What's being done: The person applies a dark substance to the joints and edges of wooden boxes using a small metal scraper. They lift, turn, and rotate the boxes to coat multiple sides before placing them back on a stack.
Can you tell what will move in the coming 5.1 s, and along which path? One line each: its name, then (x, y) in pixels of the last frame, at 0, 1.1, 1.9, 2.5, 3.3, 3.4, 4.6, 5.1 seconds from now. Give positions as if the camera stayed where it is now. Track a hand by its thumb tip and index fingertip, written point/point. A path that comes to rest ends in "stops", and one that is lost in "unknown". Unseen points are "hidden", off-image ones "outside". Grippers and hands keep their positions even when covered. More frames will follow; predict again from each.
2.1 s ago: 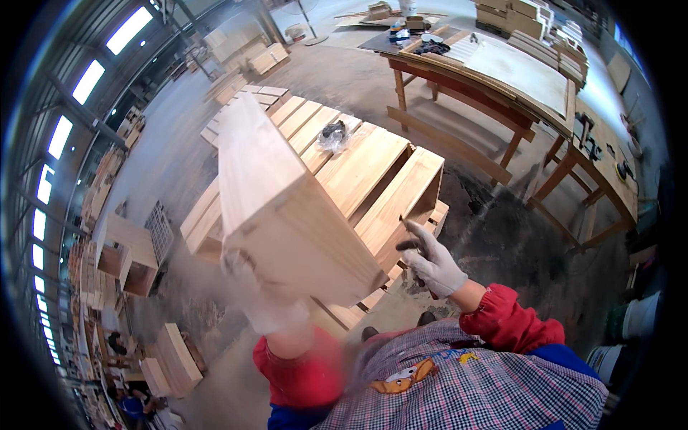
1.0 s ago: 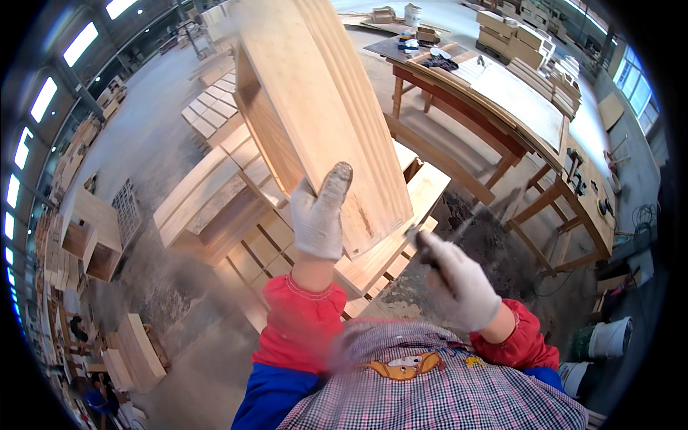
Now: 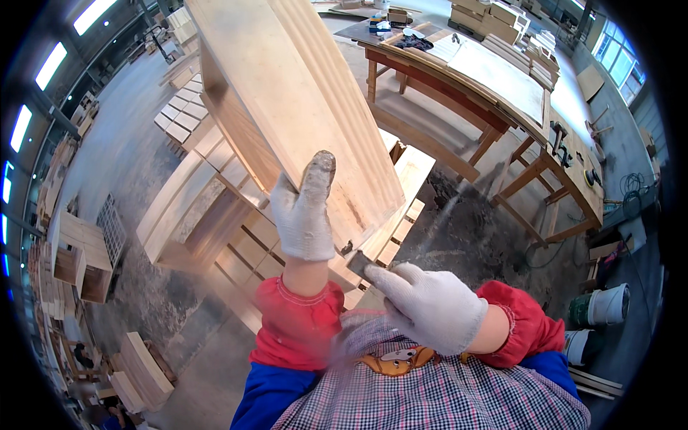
open rectangular wooden box: (292, 116) (279, 118) (273, 119) (271, 120) (262, 124) (262, 125) (256, 122) (254, 122)
small metal scraper: (365, 269) (350, 261) (360, 245) (369, 247) (334, 263) (349, 249) (374, 228) (378, 230)
left hand: (323, 156)/(316, 145) (304, 153)/(293, 141) (292, 156)/(291, 143) (289, 162)/(284, 148) (278, 164)/(281, 150) (277, 165)/(281, 151) (270, 171)/(266, 156) (264, 172)/(259, 155)
right hand: (390, 309)/(374, 265) (385, 303)/(362, 262) (385, 285)/(368, 247) (397, 282)/(376, 252) (393, 282)/(354, 257) (404, 263)/(367, 242) (398, 266)/(382, 230) (400, 266)/(387, 231)

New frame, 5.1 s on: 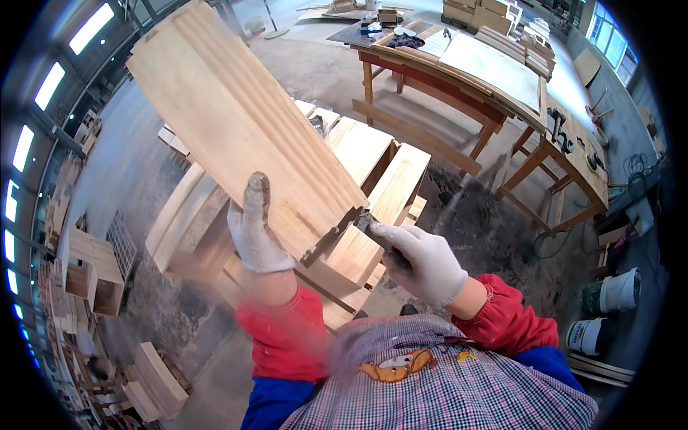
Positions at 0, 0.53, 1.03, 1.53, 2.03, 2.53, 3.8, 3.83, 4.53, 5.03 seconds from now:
small metal scraper: (369, 226) (336, 255) (390, 210) (360, 237) (376, 215) (347, 241) (372, 216) (371, 215) (347, 244) (383, 212)
left hand: (255, 177)/(252, 162) (254, 179)/(255, 164) (250, 184)/(250, 169) (246, 184)/(250, 170) (249, 187)/(252, 171) (253, 185)/(253, 171) (247, 189)/(247, 173) stops
right hand: (393, 259)/(376, 225) (383, 273)/(350, 250) (427, 231)/(399, 206) (392, 264)/(368, 235) (416, 237)/(381, 216) (382, 277)/(357, 241) (400, 244)/(380, 219) (400, 244)/(380, 219) (393, 265)/(359, 240) (424, 232)/(394, 211)

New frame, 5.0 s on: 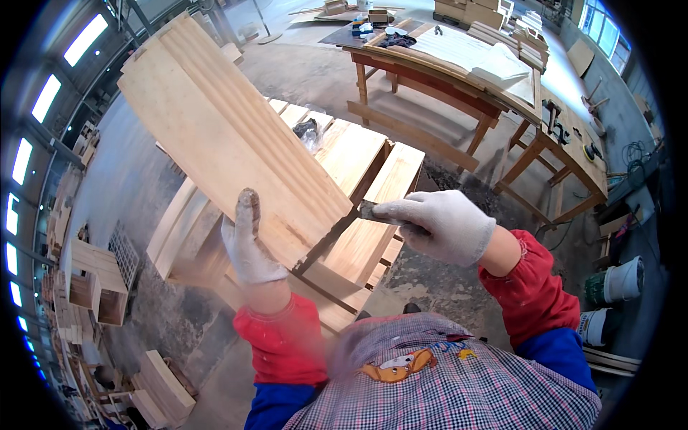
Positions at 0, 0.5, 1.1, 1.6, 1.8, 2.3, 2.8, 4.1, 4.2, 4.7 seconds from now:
open rectangular wooden box: (234, 142) (240, 148) (234, 152) (235, 150) (238, 150) (242, 149) (260, 164) (278, 165) stops
small metal scraper: (374, 212) (342, 247) (320, 242) (325, 234) (326, 250) (363, 247) (434, 167) (259, 165) (262, 174) (276, 150)
left hand: (242, 196)/(241, 181) (255, 190)/(252, 177) (258, 193)/(259, 181) (256, 194)/(260, 182) (260, 193)/(263, 182) (274, 198)/(276, 187) (285, 195)/(283, 182) (331, 255)/(334, 249) stops
right hand: (416, 230)/(385, 210) (396, 265)/(355, 242) (384, 235)/(334, 232) (381, 250)/(337, 231) (374, 278)/(342, 249) (406, 271)/(373, 246) (453, 194)/(432, 160) (311, 227)/(270, 172) (317, 233)/(277, 179) (322, 210)/(289, 158)

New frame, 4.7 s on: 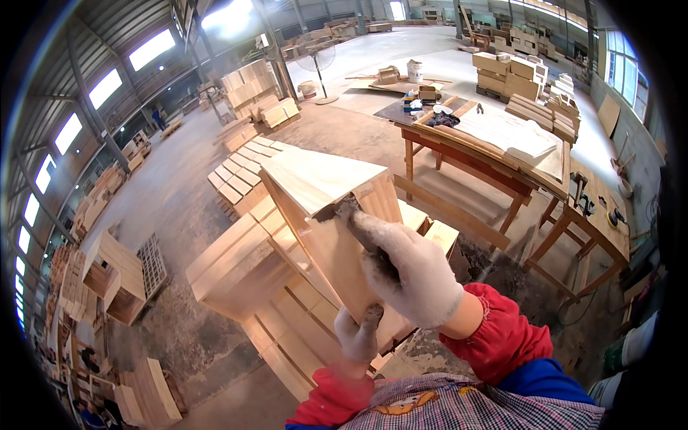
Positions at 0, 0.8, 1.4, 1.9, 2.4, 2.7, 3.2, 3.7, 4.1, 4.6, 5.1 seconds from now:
open rectangular wooden box: (342, 231) (341, 247) (341, 249) (341, 250) (342, 250) (343, 249) (341, 250) (343, 253) (343, 249) (341, 236) (341, 253)
small metal scraper: (353, 217) (327, 236) (406, 188) (363, 206) (393, 203) (408, 194) (360, 238) (417, 200) (402, 204) (330, 248) (426, 204)
left hand: (372, 306)/(375, 301) (372, 311)/(374, 311) (368, 309)/(370, 304) (368, 312)/(370, 312) (370, 313)/(372, 311) (367, 313)/(370, 307) (367, 318)/(369, 309) (368, 317)/(368, 309) (365, 316)/(369, 312) (368, 320)/(371, 314) (364, 318)/(365, 312)
right hand: (378, 265)/(362, 225) (385, 269)/(345, 234) (442, 219)/(419, 191) (408, 239)/(377, 207) (438, 217)/(409, 204) (443, 225)/(425, 197) (412, 257)/(383, 235) (450, 225)/(430, 201) (440, 237)/(419, 212) (397, 281)/(345, 250) (458, 215)/(432, 196)

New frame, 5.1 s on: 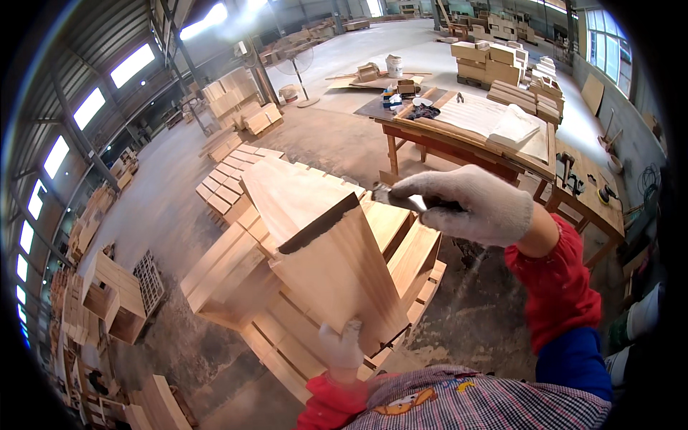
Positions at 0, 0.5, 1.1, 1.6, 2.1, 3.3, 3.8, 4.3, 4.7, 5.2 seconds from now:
open rectangular wooden box: (323, 254) (291, 276) (279, 287) (288, 305) (312, 258) (322, 230) (334, 225) (362, 237) (359, 239) (350, 227)
small metal scraper: (396, 198) (399, 225) (354, 232) (309, 205) (395, 244) (499, 251) (479, 290) (466, 228) (452, 223) (428, 193)
left hand: (351, 316)/(353, 310) (313, 345)/(302, 334) (261, 370)/(264, 359) (253, 370)/(261, 355) (228, 340)/(232, 330) (276, 221)/(281, 206) (317, 185)/(315, 185) (389, 228)/(385, 222) (442, 261)/(396, 223) (413, 245)/(401, 238)
right hand: (429, 206)/(401, 189) (432, 237)/(401, 222) (350, 248)/(341, 244) (301, 225)/(294, 220) (372, 257)/(366, 237) (490, 255)/(483, 252) (478, 298)/(469, 296) (459, 238)/(452, 225) (445, 229)/(440, 229) (438, 200)/(424, 193)

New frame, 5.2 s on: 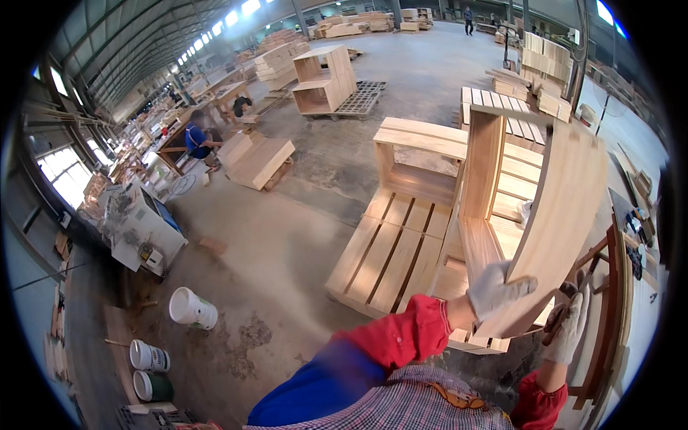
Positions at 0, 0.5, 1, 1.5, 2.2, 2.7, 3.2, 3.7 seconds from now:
open rectangular wooden box: (527, 220) (525, 186) (528, 187) (529, 184) stops
small metal scraper: (578, 285) (498, 302) (476, 297) (475, 298) (487, 298) (472, 303) (522, 305) (491, 296)
left hand: (533, 285)/(535, 273) (524, 183)/(522, 184) (521, 174)/(522, 171) (525, 173)/(520, 170) stops
right hand: (575, 298)/(577, 281) (490, 349)/(505, 310) (453, 348)/(480, 306) (453, 349)/(480, 307) (468, 342)/(488, 307) (461, 349)/(479, 311) (517, 352)/(524, 313) (475, 342)/(494, 304)

